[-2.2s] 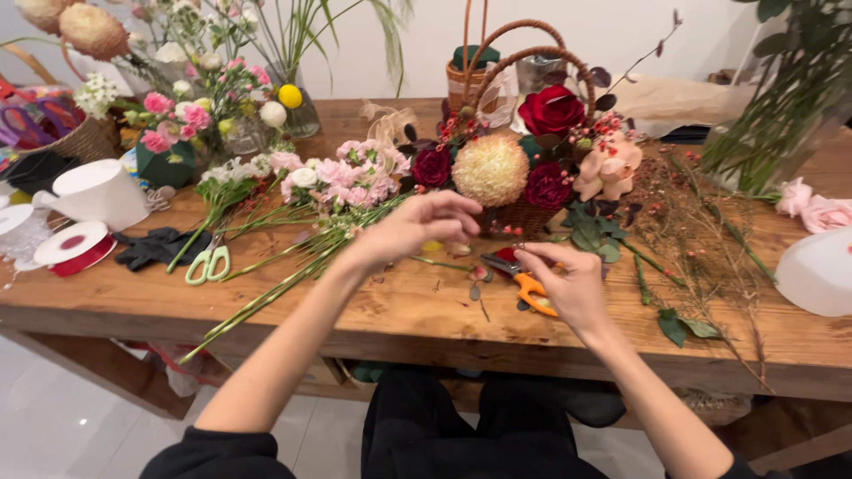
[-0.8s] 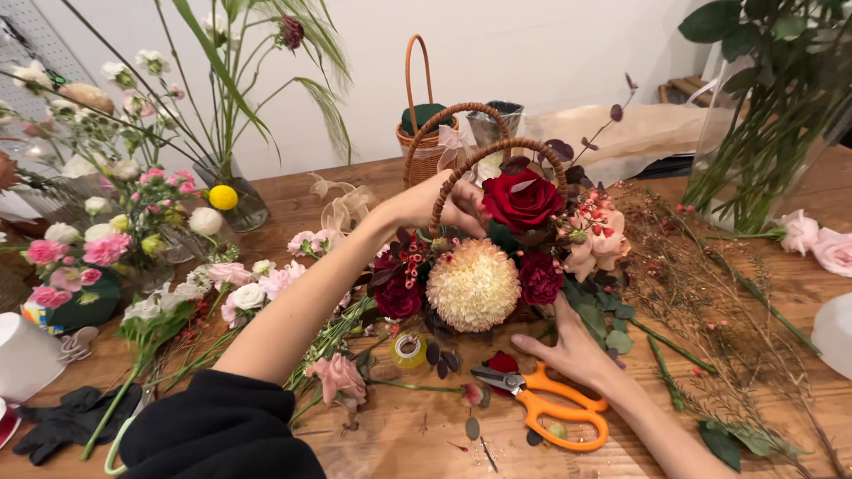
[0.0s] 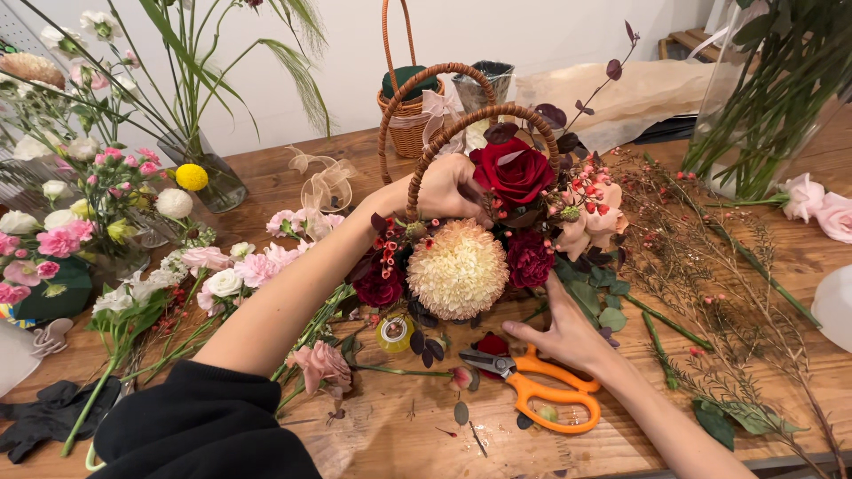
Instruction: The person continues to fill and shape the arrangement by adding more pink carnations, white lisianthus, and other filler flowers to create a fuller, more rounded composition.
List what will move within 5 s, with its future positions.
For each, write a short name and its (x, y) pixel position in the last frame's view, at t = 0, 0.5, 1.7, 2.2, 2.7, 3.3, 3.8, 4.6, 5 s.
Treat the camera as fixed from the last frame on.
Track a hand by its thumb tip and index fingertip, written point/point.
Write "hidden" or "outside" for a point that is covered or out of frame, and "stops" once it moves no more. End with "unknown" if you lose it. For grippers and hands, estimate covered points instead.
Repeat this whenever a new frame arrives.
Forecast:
orange-handled scissors: (539, 385) (539, 385) (531, 380) (580, 368) (581, 375) (542, 353) (555, 355) stops
wicker basket with flower arrangement: (482, 250) (482, 250) (475, 263) (450, 252) (444, 258) stops
left hand: (492, 227)/(490, 219) (495, 224)/(496, 214) (407, 149)/(421, 143) (389, 143)/(395, 138) (377, 182)/(396, 177) (335, 349)/(320, 342) (323, 343)/(320, 341) (304, 352)/(300, 344) (306, 350)/(310, 348)
right hand: (513, 333)/(540, 266) (505, 330)/(534, 262) (545, 396)/(516, 346) (599, 380)/(573, 336) (586, 391)/(565, 353) (548, 369)/(537, 322) (557, 369)/(547, 327) stops

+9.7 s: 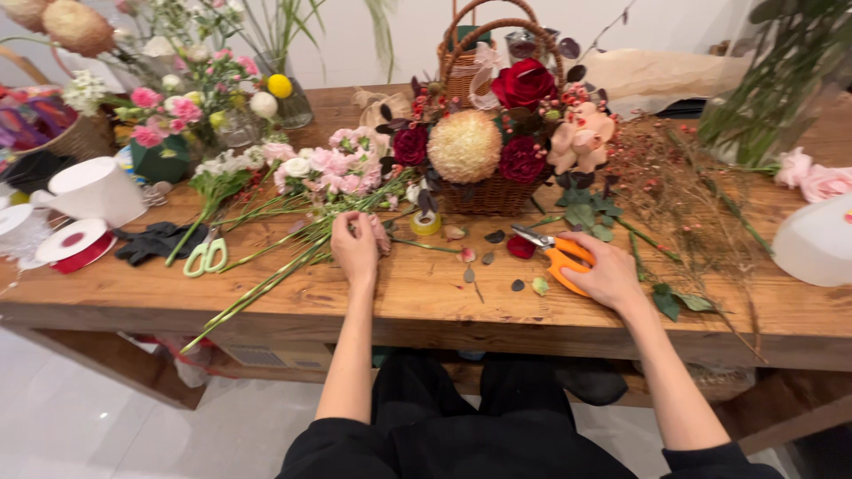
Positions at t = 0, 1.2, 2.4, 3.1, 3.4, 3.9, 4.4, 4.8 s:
orange-handled scissors: (560, 255) (559, 253) (559, 253) (566, 259) (635, 272) (801, 282) (770, 289) (770, 289)
left hand: (362, 216)/(360, 215) (366, 214)/(361, 214) (363, 214)/(360, 214) (381, 216)/(372, 211) (387, 220)/(381, 215) (541, 249)/(548, 243) (657, 231)/(661, 219) (648, 211)/(643, 207)
right hand: (562, 271)/(559, 235) (560, 269)/(560, 233) (561, 269)/(559, 233) (566, 275)/(563, 238) (636, 293)/(629, 245) (798, 297)/(805, 262) (767, 304)/(766, 269) (767, 305)/(765, 268)

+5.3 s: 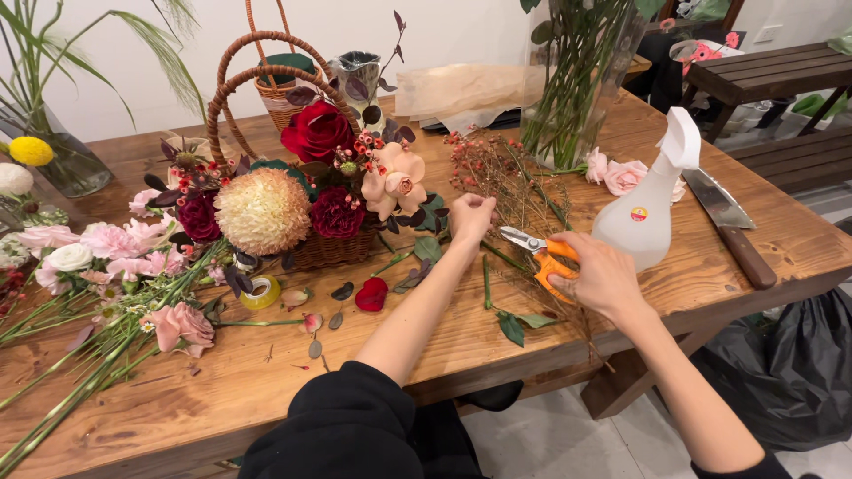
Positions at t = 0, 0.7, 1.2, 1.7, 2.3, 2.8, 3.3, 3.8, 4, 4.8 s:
orange-handled scissors: (550, 258) (539, 242) (512, 256) (485, 288) stops
red berry cluster sprig: hidden (483, 201) (436, 262) (298, 299) (230, 309) (222, 307) (176, 232) (176, 220) (176, 223) (204, 223)
left hand: (494, 200)/(489, 202) (496, 208)/(498, 212) (468, 259)/(465, 253) (346, 327)/(344, 318) (246, 322)/(236, 311) (245, 314)/(238, 309) (188, 216)/(189, 219) (194, 210)/(186, 224) (195, 212)/(187, 220) (213, 218)/(204, 220)
right hand: (557, 281)/(552, 242) (534, 264)/(542, 226) (517, 269)/(512, 237) (350, 332)/(347, 335) (289, 331)/(283, 329) (278, 326)/(269, 314) (288, 332)/(281, 318) (285, 338)/(277, 325) stops

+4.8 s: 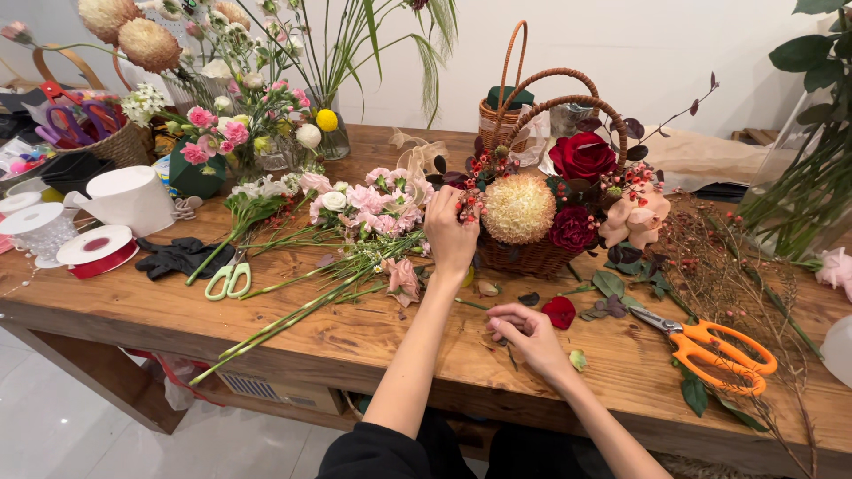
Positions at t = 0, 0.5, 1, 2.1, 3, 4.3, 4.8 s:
orange-handled scissors: (707, 350) (707, 350) (707, 350) (685, 342) (693, 345) (700, 349) (700, 349)
red berry cluster sprig: (470, 205) (471, 207) (444, 210) hidden hidden hidden hidden
left hand: (477, 204)/(473, 203) (479, 205)/(477, 199) (458, 196)/(460, 192) (372, 268)/(367, 260) (369, 262)/(349, 244) (683, 70)/(684, 37) (708, 66)/(708, 33)
right hand: (493, 323)/(487, 310) (494, 323)/(487, 311) (493, 322)/(487, 310) (687, 358)/(700, 333) (694, 356)/(696, 325) outside outside

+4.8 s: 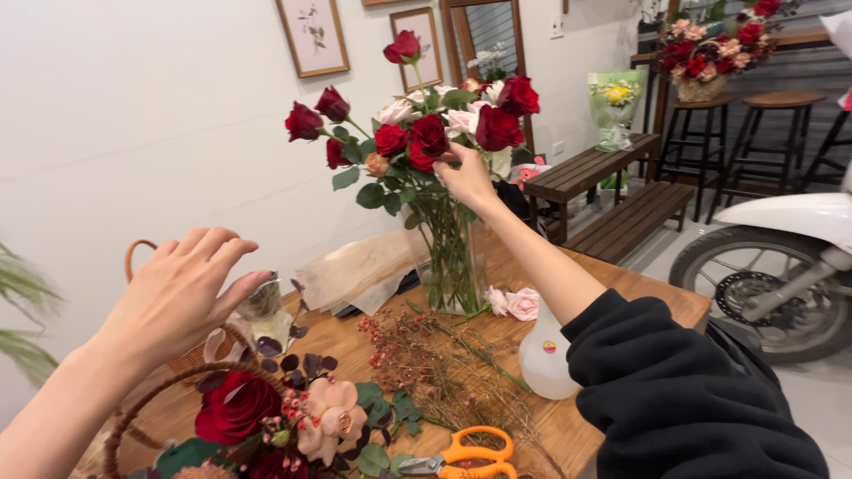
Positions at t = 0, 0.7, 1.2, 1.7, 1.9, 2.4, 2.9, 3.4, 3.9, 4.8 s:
orange-handled scissors: (466, 458) (466, 458) (466, 458) (466, 458) (466, 458) (466, 458) (466, 458) (466, 458) (453, 443) (446, 474)
long-stemmed red rose: (429, 137) (416, 110) (361, 132) (182, 207) outside outside outside outside outside outside
left hand: (264, 282)/(251, 251) (286, 267)/(275, 234) (262, 274)/(251, 243) (266, 317)/(248, 294) outside outside outside outside outside outside
right hand: (435, 162)/(429, 153) (436, 157)/(424, 131) (524, 40)/(529, 46) (319, 141)/(248, 141) outside outside outside (424, 450)/(412, 397) (465, 454)/(447, 416) (410, 450)/outside

